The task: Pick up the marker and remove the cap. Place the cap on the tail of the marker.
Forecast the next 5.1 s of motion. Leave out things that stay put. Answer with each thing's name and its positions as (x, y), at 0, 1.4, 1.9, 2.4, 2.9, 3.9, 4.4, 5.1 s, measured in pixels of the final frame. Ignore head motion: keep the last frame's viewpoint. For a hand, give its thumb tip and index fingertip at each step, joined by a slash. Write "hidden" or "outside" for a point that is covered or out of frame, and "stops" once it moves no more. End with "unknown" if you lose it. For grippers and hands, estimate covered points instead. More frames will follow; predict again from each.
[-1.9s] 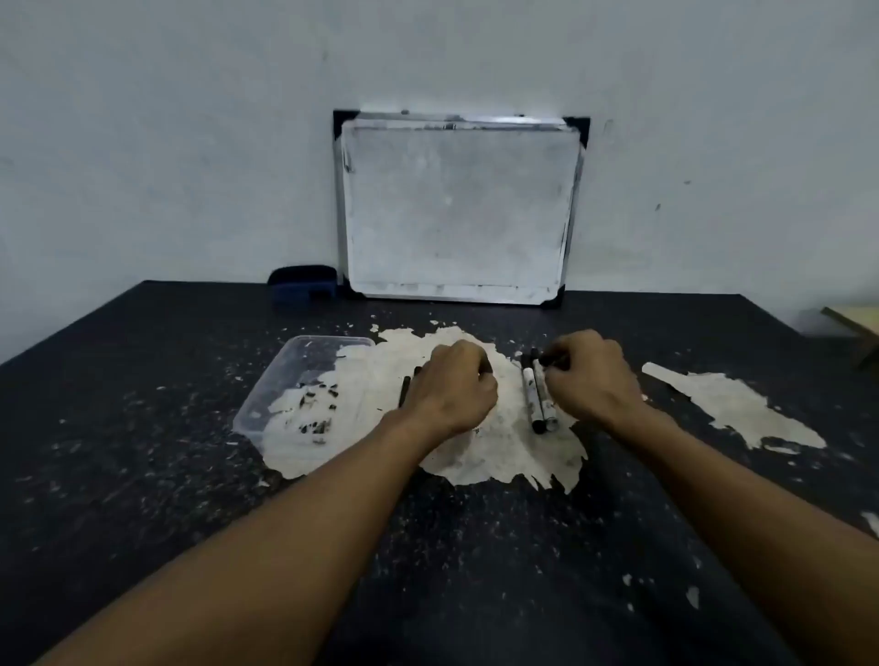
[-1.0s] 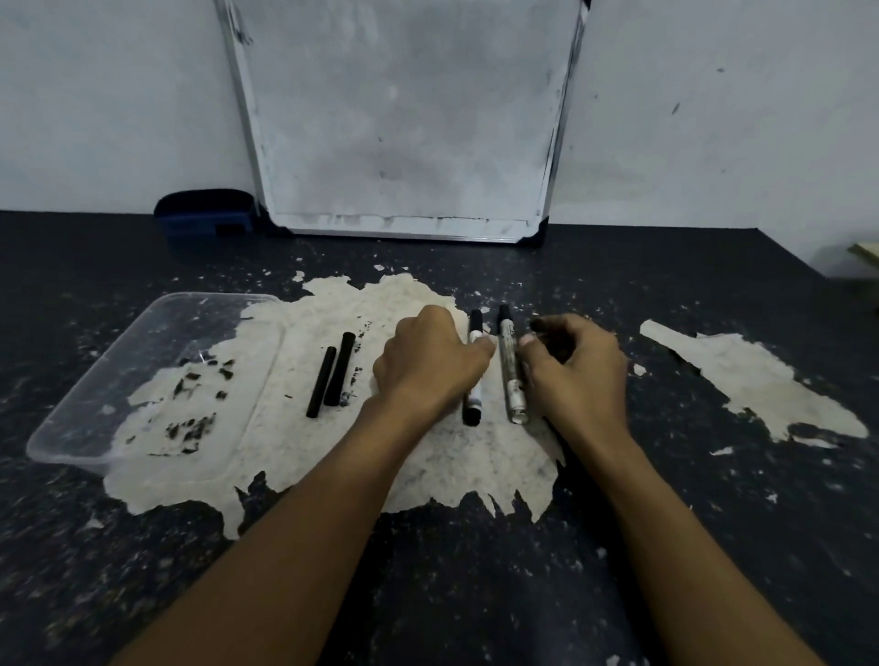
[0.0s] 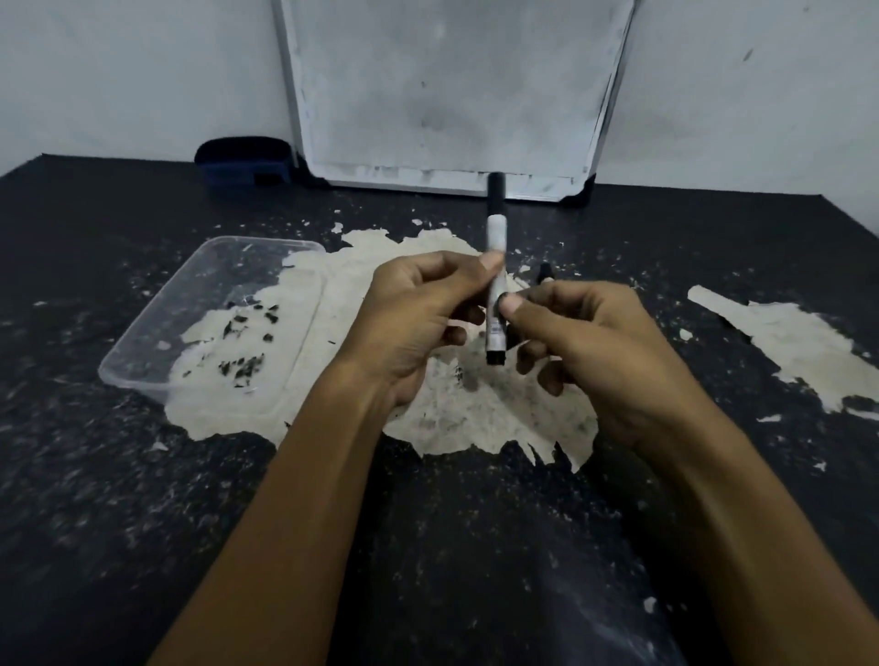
white marker with black cap: (496, 265) (596, 280) (624, 259) (610, 273) (570, 288) (563, 281) (577, 253) (560, 255)
short black end cap: (496, 357) (511, 285) (456, 263) (528, 384) stops
left hand: (498, 261)/(500, 282) (532, 284)/(516, 289) (433, 240)/(453, 305) (537, 387)/(536, 364) (480, 339)/(491, 307) (467, 318)/(487, 301) (465, 317)/(486, 300) (458, 323)/(486, 295)
right hand: (501, 299)/(498, 322) (563, 256)/(548, 271) (593, 246)/(575, 251) (577, 256)/(564, 275) (517, 309)/(544, 311) (517, 299)/(545, 293) (524, 275)/(547, 270) (508, 286)/(531, 282)

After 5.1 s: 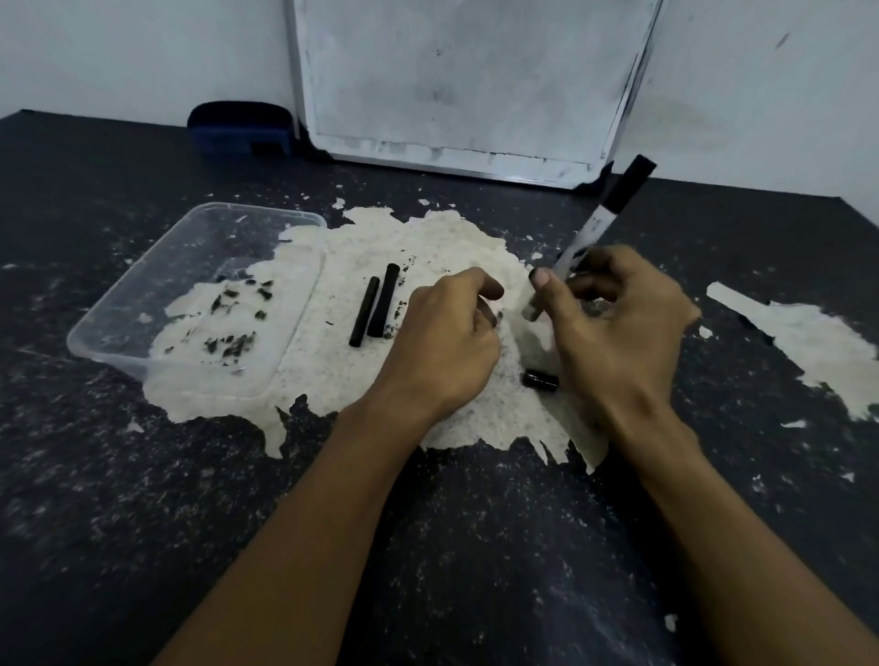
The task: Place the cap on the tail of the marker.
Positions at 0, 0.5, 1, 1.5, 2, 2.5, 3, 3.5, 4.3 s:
white marker with black cap: (586, 238) (630, 237) (606, 235) (566, 271) (575, 269) (579, 261) (592, 267) (656, 190) (592, 239)
left hand: (469, 310)/(499, 281) (514, 260)/(523, 247) (548, 269)/(539, 247) (439, 252)/(456, 207) (433, 246)/(456, 219) (437, 251)/(461, 226) (442, 258)/(466, 236) (442, 257)/(465, 237) (524, 269)/(521, 232)
right hand: (526, 270)/(552, 268) (604, 235)/(592, 243) (604, 219)/(578, 243) (550, 262)/(561, 262) (556, 259)/(563, 267) (556, 249)/(569, 266) (575, 252)/(583, 264) (628, 188)/(638, 192) (592, 228)/(582, 242)

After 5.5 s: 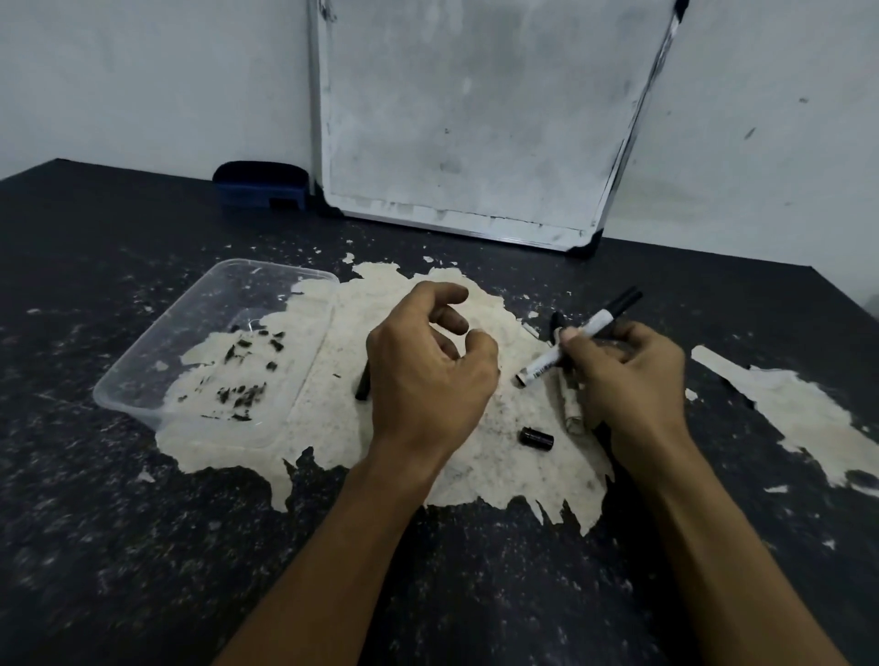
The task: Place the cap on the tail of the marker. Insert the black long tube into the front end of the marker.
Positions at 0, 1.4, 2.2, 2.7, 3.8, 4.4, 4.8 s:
white marker with black cap: (580, 336) (590, 322) (603, 322) (593, 323) (458, 312) (508, 310) (553, 306)
long black ink tube: hidden (522, 350) (525, 349) (510, 362) (259, 342) (256, 357) (255, 367)
left hand: (477, 325)/(471, 286) (538, 358)/(524, 332) (521, 354)/(507, 351) (548, 368)/(525, 320) (244, 356)/(237, 360) (300, 308)/(280, 302) (395, 318)/(389, 327)
right hand: (570, 322)/(575, 329) (580, 318)/(576, 325) (593, 311)/(590, 321) (582, 317)/(578, 324) (449, 305)/(448, 309) (497, 302)/(496, 305) (547, 297)/(538, 303)

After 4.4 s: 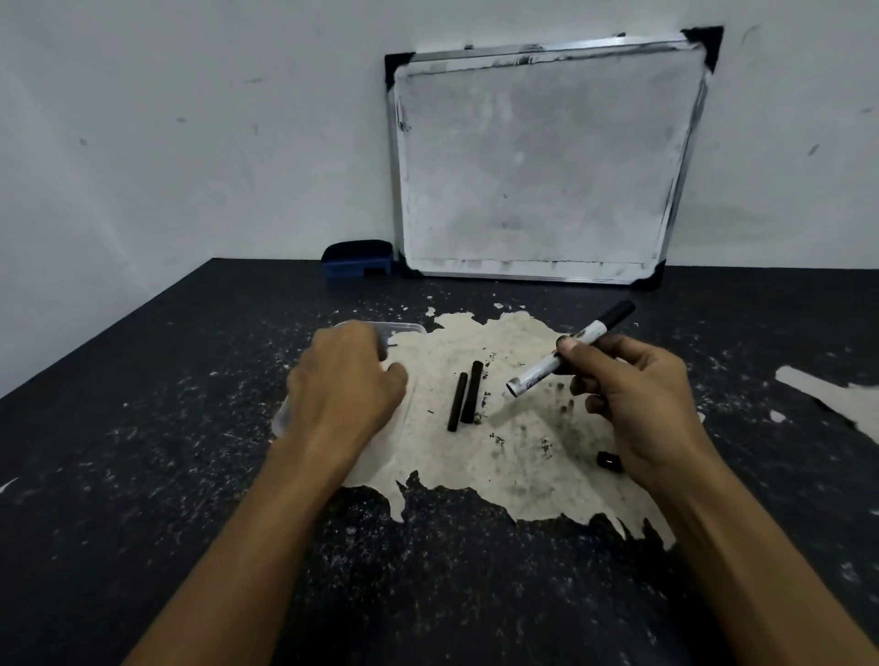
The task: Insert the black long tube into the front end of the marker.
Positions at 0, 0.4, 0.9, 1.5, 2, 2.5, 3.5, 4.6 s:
white marker with black cap: (571, 347) (612, 341) (624, 341) (650, 335) (644, 337) (657, 333) (627, 334) (634, 340)
long black ink tube: (472, 391) (475, 395) (479, 400) (549, 321) (552, 324) (536, 314) (529, 314) (525, 319)
left hand: (401, 358)/(386, 355) (474, 360)/(470, 369) (495, 334)/(485, 344) (497, 305)/(513, 311) (503, 314)/(515, 320) (492, 315)/(495, 317) (483, 319)/(491, 324) (476, 312)/(482, 318)
right hand: (560, 342)/(560, 344) (605, 334)/(599, 340) (613, 329)/(611, 337) (648, 326)/(647, 342) (637, 326)/(634, 341) (637, 327)/(636, 330) (629, 329)/(607, 336) (635, 332)/(617, 340)

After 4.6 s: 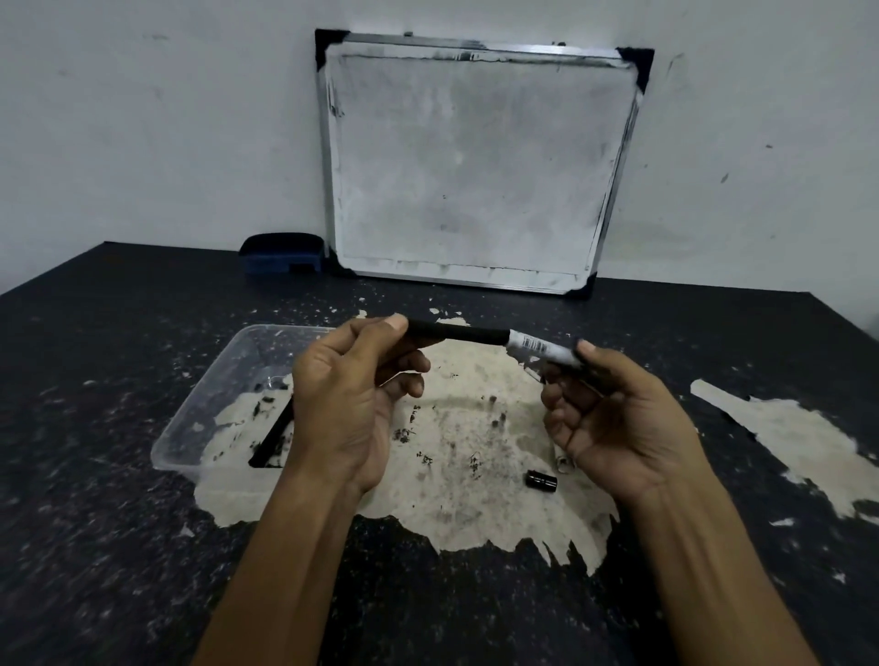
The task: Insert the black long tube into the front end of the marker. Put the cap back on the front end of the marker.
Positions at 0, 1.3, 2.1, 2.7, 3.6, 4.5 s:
white marker with black cap: (566, 357) (566, 356) (577, 348) (567, 352) (565, 364) (585, 374)
short black end cap: (541, 481) (541, 481) (541, 481) (541, 481) (541, 481) (473, 380)
long black ink tube: (456, 332) (433, 343) (449, 334) (460, 331) hidden hidden
left hand: (403, 322)/(409, 329) (383, 324)/(393, 332) (398, 319)/(405, 325) (414, 316)/(416, 319) (511, 382)/(490, 339) (483, 389)/(480, 361)
right hand: (568, 349)/(550, 356) (556, 381)/(562, 343) (557, 356)/(562, 338) (558, 343)/(544, 350) (538, 351)/(535, 360) (559, 362)/(556, 369)

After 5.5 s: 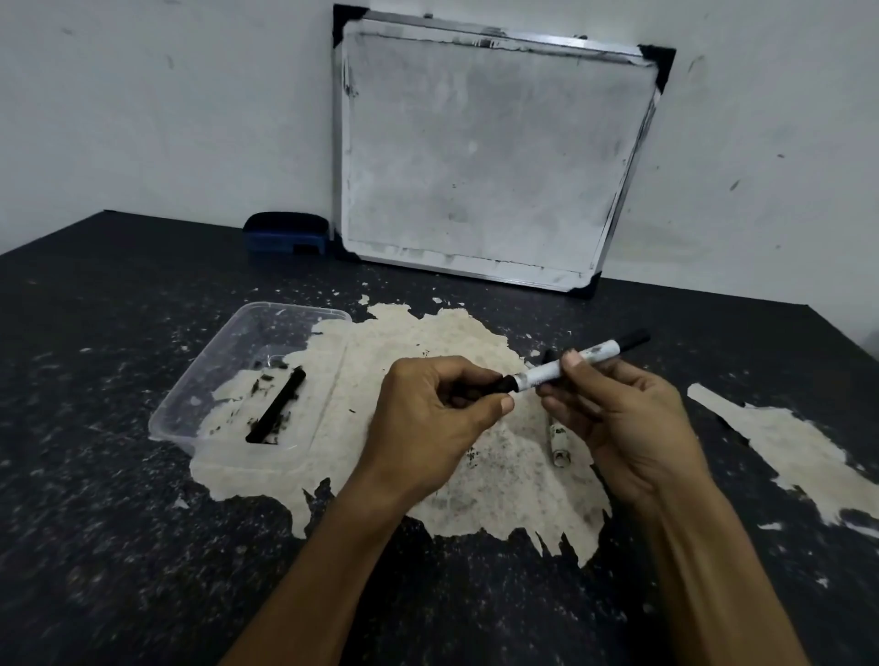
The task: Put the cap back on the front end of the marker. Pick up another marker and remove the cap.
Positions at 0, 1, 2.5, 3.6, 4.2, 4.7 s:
white marker with black cap: (581, 360) (563, 355) (627, 381) hidden (562, 381) (562, 381)
short black end cap: (503, 384) (492, 394) (615, 447) hidden hidden hidden
worn, stained marker with black cap: (558, 428) (558, 428) (558, 428) (479, 339) (466, 330) (472, 328)
left hand: (510, 401)/(506, 380) (510, 406)/(504, 384) (560, 403)/(558, 404) (487, 356)/(491, 360) (475, 350)/(488, 357) (487, 347)/(517, 339)
right hand: (565, 361)/(555, 358) (550, 364)/(540, 355) (604, 374)/(596, 373) (540, 358)/(544, 402) (487, 397)/(470, 427) (476, 419)/(465, 452)

